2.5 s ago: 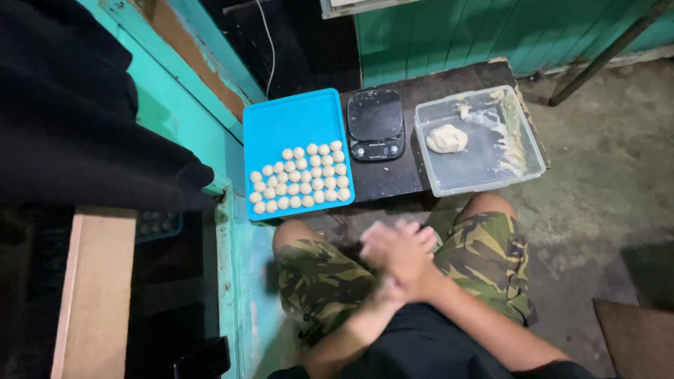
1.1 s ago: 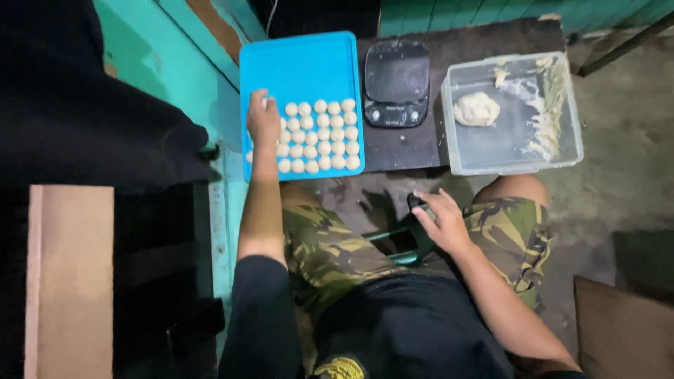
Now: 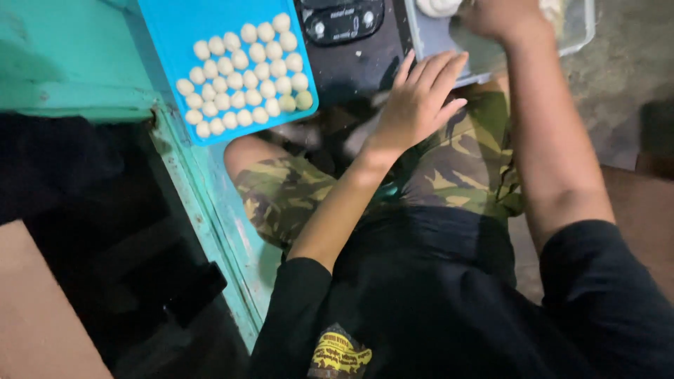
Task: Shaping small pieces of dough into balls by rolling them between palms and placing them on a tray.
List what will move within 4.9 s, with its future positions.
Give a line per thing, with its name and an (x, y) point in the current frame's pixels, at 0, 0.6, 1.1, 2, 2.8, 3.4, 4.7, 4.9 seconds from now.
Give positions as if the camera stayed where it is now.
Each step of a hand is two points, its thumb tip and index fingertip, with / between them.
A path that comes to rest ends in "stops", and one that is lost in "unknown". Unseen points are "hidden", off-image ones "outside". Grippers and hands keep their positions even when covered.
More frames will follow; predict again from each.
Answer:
large dough lump: (437, 6) outside outside outside outside (439, 0) outside outside
left hand: (463, 101)/(462, 67) (467, 71)/(458, 78) (468, 80)/(458, 88) (469, 83)/(457, 84) (467, 65)/(455, 75) stops
right hand: (467, 26)/(481, 9) (467, 7)/outside outside (441, 1)/outside (448, 29)/outside (430, 20)/outside outside (448, 17)/outside

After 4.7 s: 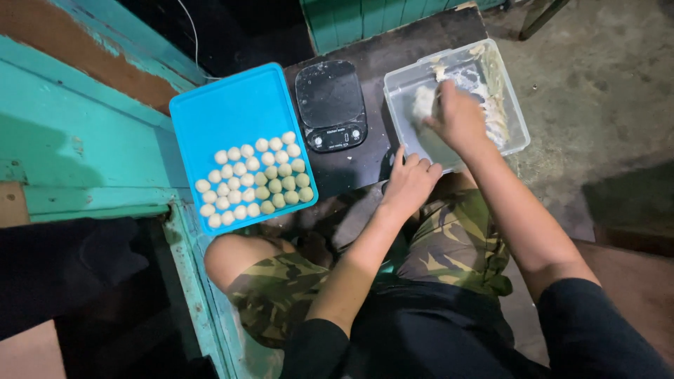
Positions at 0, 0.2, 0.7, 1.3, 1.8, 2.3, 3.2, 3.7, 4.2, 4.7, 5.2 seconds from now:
large dough lump: (424, 103) (430, 97) (405, 119) (403, 117) (402, 117) (417, 134) (420, 84) (421, 111) (417, 118) (413, 123) (435, 58)
right hand: (427, 123)/(442, 96) (419, 136)/(429, 111) (403, 138)/(414, 111) (396, 122)/(410, 111) (400, 127)/(407, 98) (422, 138)/(437, 93) (434, 92)/(432, 73) (438, 129)/(436, 125) (425, 143)/(406, 140) (418, 123)/(430, 106) (442, 87)/(436, 69)

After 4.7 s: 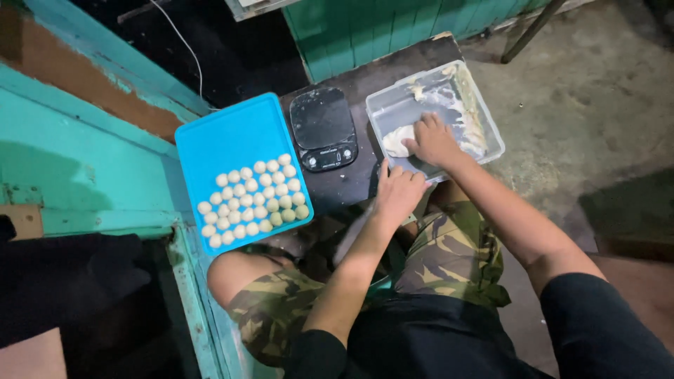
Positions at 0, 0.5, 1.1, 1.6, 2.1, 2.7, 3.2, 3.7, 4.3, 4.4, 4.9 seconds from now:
large dough lump: (400, 140) (411, 79) (393, 101) (402, 131) (416, 130) (421, 138) (403, 130) stops
small dough portion: hidden hidden hidden hidden hidden (450, 117) (404, 157) (327, 124) (321, 120) stops
left hand: (429, 182)/(415, 184) (428, 180)/(414, 182) (430, 179)/(416, 181) (429, 180)/(416, 182) (409, 140)/(409, 119) (414, 145)/(416, 111) (399, 159)/(399, 155) (327, 124)/(313, 112) (335, 157)/(334, 155) (358, 189)/(358, 193) (413, 193)/(407, 169)
right hand: (405, 140)/(416, 124) (420, 104)/(414, 89) (401, 115)/(401, 98) (424, 132)/(416, 109) (420, 139)/(424, 131) (459, 144)/(453, 129) (417, 167)/(414, 163) (430, 156)/(446, 128) (423, 152)/(435, 138) (424, 152)/(440, 134) (423, 146)/(430, 141)

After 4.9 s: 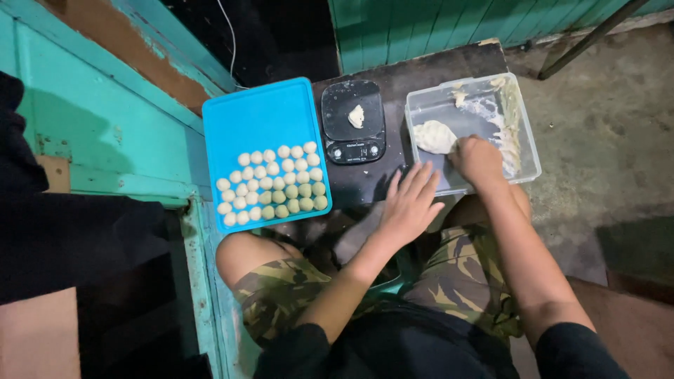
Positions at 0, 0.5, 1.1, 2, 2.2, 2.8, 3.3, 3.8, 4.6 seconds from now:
small dough scrap: hidden (469, 146) (384, 139) hidden hidden hidden hidden hidden hidden
left hand: (441, 202)/(439, 177) (447, 196)/(441, 170) (386, 142)/(376, 138) (325, 158)/(318, 176) (322, 170)/(316, 147) (344, 85)/(331, 70) (370, 99)/(367, 86) (449, 164)/(448, 136) (438, 165)/(441, 168)
right hand: (453, 156)/(460, 151) (481, 157)/(468, 152) (436, 185)/(487, 154) (442, 180)/(456, 157) (444, 181)/(456, 156) (445, 182)/(454, 158) (445, 178)/(457, 158) (453, 143)/(457, 143) (456, 159)/(436, 163)

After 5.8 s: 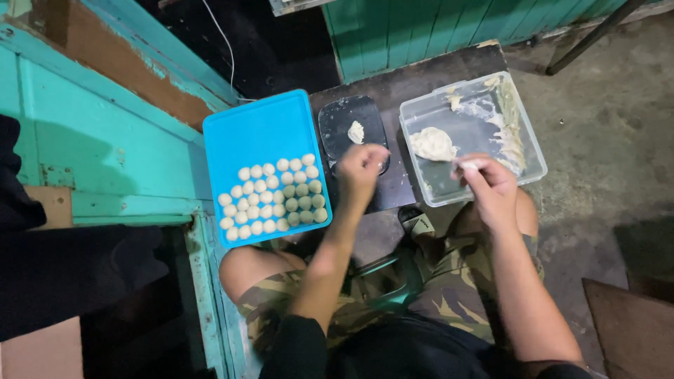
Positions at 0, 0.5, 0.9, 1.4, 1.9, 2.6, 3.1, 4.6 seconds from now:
small dough portion: (356, 133) (358, 125) (358, 126) (356, 134) (356, 134) (356, 134) (356, 134) (379, 186)
left hand: (387, 150)/(385, 157) (364, 131)/(357, 126) (373, 129)/(358, 135) (351, 188)/(349, 193) (368, 227)/(372, 215) (399, 193)/(395, 181) (437, 141)/(443, 131) (370, 174)/(382, 177)
right hand: (462, 168)/(460, 169) (443, 143)/(448, 142) (439, 148)/(447, 139) (452, 155)/(458, 160) (439, 149)/(446, 136) (548, 170)/(497, 136) (446, 168)/(457, 149) (441, 173)/(449, 152)

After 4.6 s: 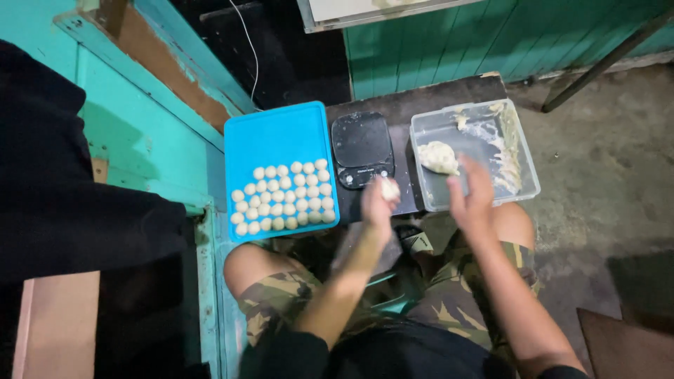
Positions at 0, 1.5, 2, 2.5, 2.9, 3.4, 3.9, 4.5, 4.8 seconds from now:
small dough portion: (389, 189) hidden (400, 314) hidden hidden hidden (402, 299) hidden hidden
left hand: (381, 178)/(392, 182) (349, 246)/(386, 216) (379, 292)/(395, 259) (411, 289)/(414, 262) (413, 278)/(409, 260) (358, 296)/(376, 254) (398, 291)/(400, 264) (374, 274)/(395, 254) (362, 292)/(376, 273)
right hand: (449, 177)/(457, 158) (365, 311)/(358, 261) (403, 358)/(394, 268) (396, 370)/(381, 295) (399, 372)/(403, 267) outside/(352, 296) (405, 349)/(403, 265) outside/(376, 286) outside/(363, 313)

